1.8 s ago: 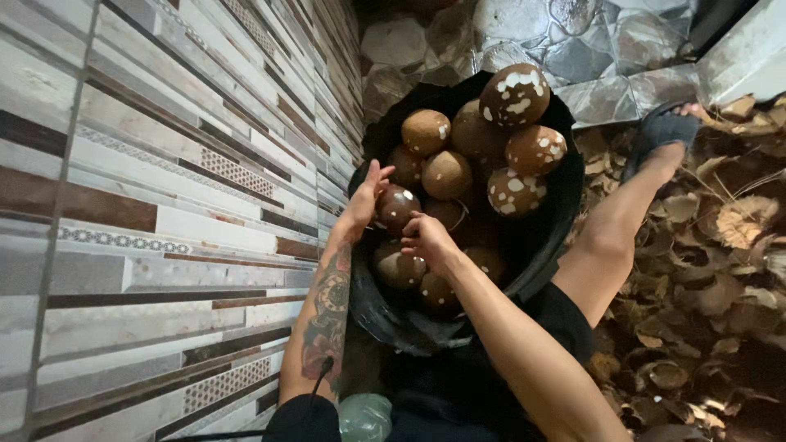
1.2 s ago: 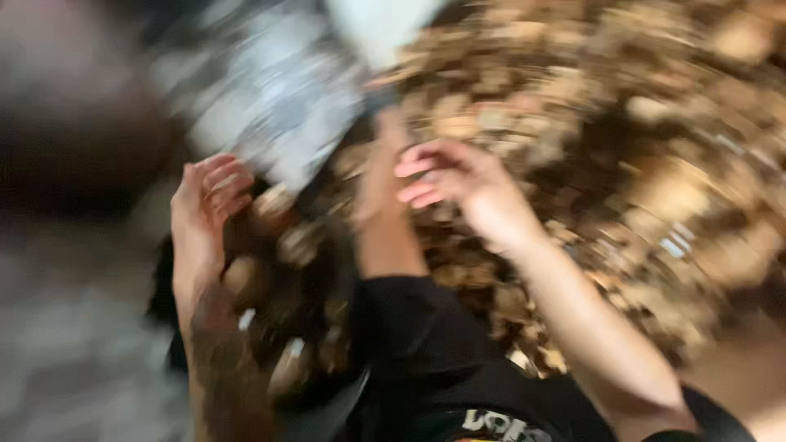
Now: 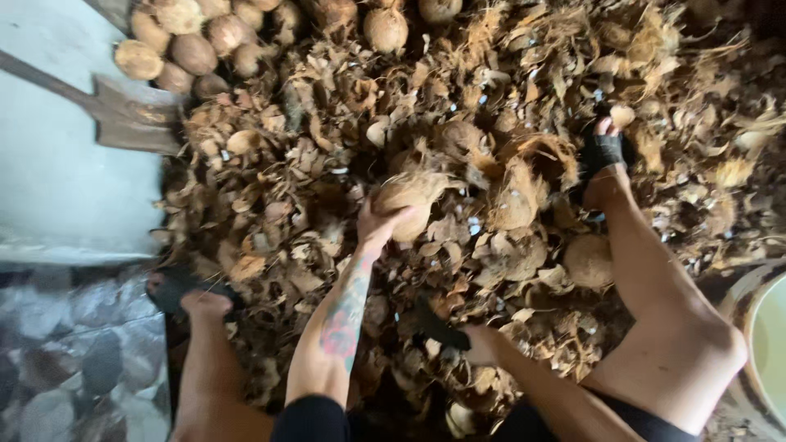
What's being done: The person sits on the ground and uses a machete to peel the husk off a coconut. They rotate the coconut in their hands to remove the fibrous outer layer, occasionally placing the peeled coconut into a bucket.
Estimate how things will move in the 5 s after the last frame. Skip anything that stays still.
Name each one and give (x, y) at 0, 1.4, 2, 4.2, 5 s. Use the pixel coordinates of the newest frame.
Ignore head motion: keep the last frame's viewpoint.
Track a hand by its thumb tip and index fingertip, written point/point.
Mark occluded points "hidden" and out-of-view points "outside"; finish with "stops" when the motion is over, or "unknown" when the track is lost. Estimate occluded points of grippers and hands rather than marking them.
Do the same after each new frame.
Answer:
tan fibrous coconut: (403, 206) (354, 355) (383, 368) (352, 339) (332, 364)
tuft of coconut husk fibre: (432, 182) (360, 340) (415, 347) (487, 154) (468, 206)
left hand: (411, 216)/(383, 192) (314, 348)/(332, 339) (389, 345)/(408, 339) (225, 311)/(199, 301) (308, 358)/(325, 343)
right hand: (467, 365)/(461, 354) (437, 372)/(446, 348) (387, 332)/(394, 363) (560, 187)/(562, 187) (446, 371)/(459, 346)

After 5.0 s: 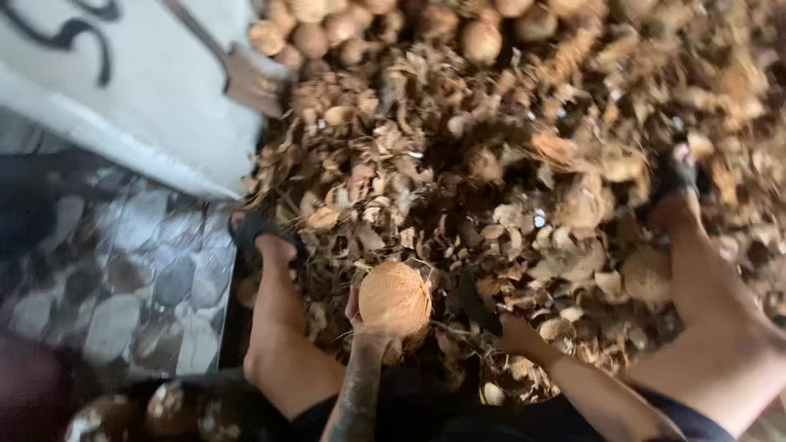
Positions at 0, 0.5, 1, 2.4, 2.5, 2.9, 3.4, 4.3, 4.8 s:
tan fibrous coconut: (394, 298) (407, 298) (401, 295) (412, 300) (414, 304) (416, 307) (418, 302) (407, 299) (398, 298)
dark-handled machete: (476, 304) (617, 332) (493, 354) (560, 376) (450, 332) outside (517, 360) (476, 349) (505, 329)
left hand: (375, 289)/(393, 278) (381, 291)/(397, 285) (375, 292)/(399, 279) (384, 291)/(403, 285) (390, 293)/(412, 292) (393, 295)/(415, 287) (392, 286)/(412, 276) (373, 296)/(389, 284) (362, 299)/(388, 284)
right hand: (484, 350)/(499, 333) (497, 379)/(505, 381) (473, 409)/(477, 412) (512, 425)/(524, 417) (473, 391)/(477, 385) (485, 399)/(484, 407) (476, 431)/(480, 418) (482, 389)/(488, 405) (492, 376)/(501, 387)

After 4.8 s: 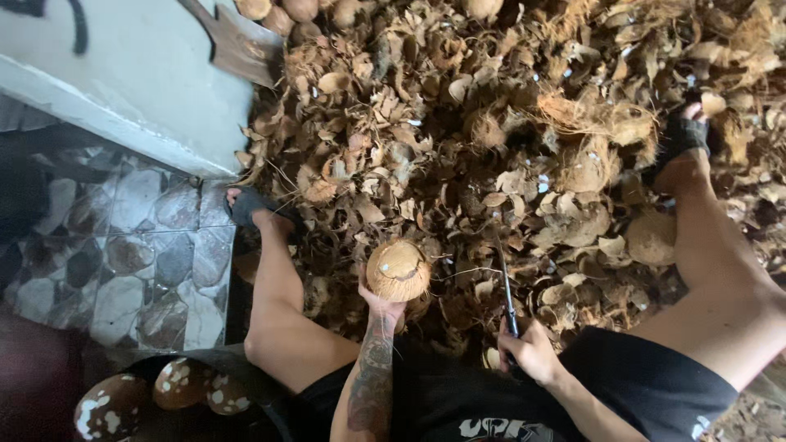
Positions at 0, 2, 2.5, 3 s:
tan fibrous coconut: (398, 270) (418, 267) (413, 270) (409, 265)
dark-handled machete: (506, 295) (596, 373) (476, 272) (451, 290)
left hand: (362, 272)/(387, 257) (398, 258)/(408, 250) (379, 268)/(402, 256) (384, 262)/(398, 249)
right hand: (494, 340)/(504, 351) (504, 420)/(542, 426) (480, 341)/(481, 333) (462, 349)/(471, 337)

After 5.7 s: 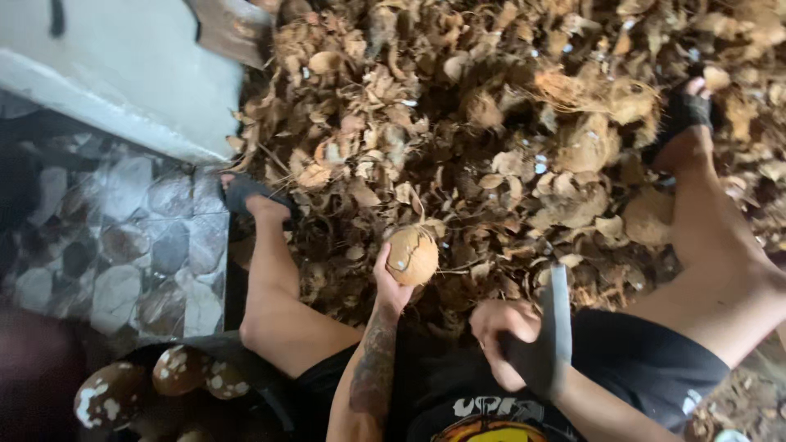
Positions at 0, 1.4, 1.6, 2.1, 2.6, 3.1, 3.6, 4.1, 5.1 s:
dark-handled machete: (553, 331) (471, 291) (483, 277) (457, 276) (517, 303) (462, 276) (462, 283) (489, 292) (462, 267)
left hand: (392, 253)/(403, 239) (381, 250)/(399, 241) (370, 247)/(397, 235) (381, 249)/(401, 247) (374, 253)/(398, 245) (371, 254)/(393, 250) (386, 250)/(398, 245) (376, 251)/(400, 240) (389, 254)/(411, 244)
right hand: (482, 330)/(493, 316) (483, 343)/(475, 343) (478, 317)/(484, 318) (473, 325)/(484, 322) (491, 323)/(492, 345) (472, 329)/(476, 334) (456, 311)/(457, 311) (474, 325)/(481, 337) (475, 323)/(476, 328)

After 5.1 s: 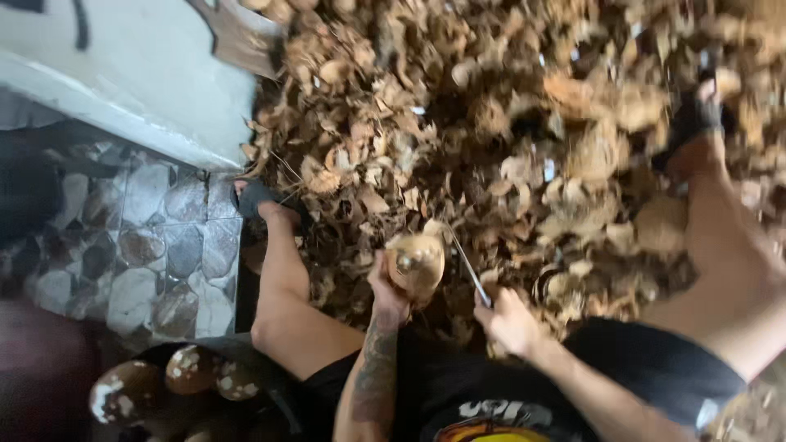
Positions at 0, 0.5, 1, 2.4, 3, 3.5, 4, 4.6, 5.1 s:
dark-handled machete: (469, 268) (467, 287) (453, 279) (456, 279) (453, 277) (450, 275) (536, 321) (553, 317) (480, 246)
left hand: (397, 254)/(419, 245) (374, 249)/(396, 240) (381, 254)/(396, 244) (392, 245)/(406, 240) (379, 253)/(396, 239) (387, 245)/(402, 247) (384, 253)/(401, 238) (398, 251)/(417, 245) (384, 254)/(399, 247)
right hand: (481, 324)/(482, 329) (475, 326)/(481, 332) (475, 325)/(477, 328) (466, 321)/(466, 315) (479, 315)/(472, 316) (457, 314)/(466, 318) (479, 323)/(478, 323) (492, 324)/(500, 335) (478, 310)/(477, 333)

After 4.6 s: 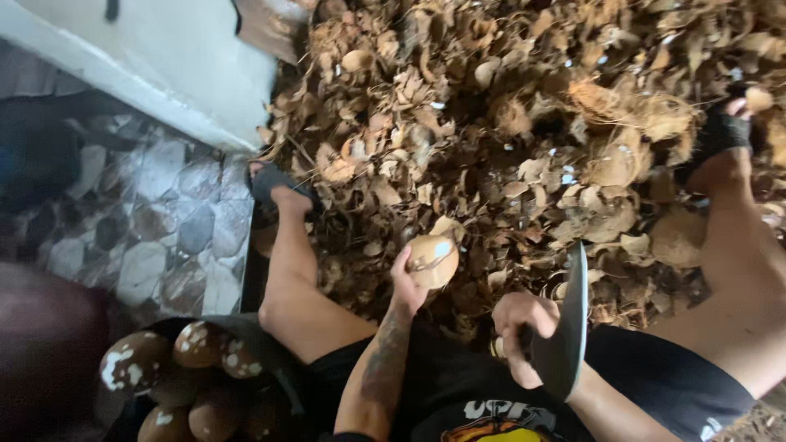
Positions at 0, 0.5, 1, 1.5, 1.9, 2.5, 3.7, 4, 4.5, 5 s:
dark-handled machete: (567, 325) (495, 250) (484, 251) (483, 259) (477, 289) (472, 286) (550, 258) (517, 264) (483, 271) (541, 276)
left hand: (409, 251)/(428, 246) (396, 253)/(410, 247) (387, 251)/(408, 246) (389, 253)/(411, 247) (410, 255)/(422, 248) (398, 252)/(410, 244) (395, 252)/(409, 242) (383, 259)/(399, 249) (409, 247)/(419, 244) (438, 272)/(406, 241)
right hand: (505, 329)/(512, 340) (489, 314)/(487, 337) (493, 305)/(498, 314) (501, 321)/(497, 322) (495, 327)/(498, 335) (492, 326)/(493, 334) (492, 334)/(510, 342) (487, 324)/(489, 339) (490, 327)/(490, 326) (498, 309)/(498, 322)

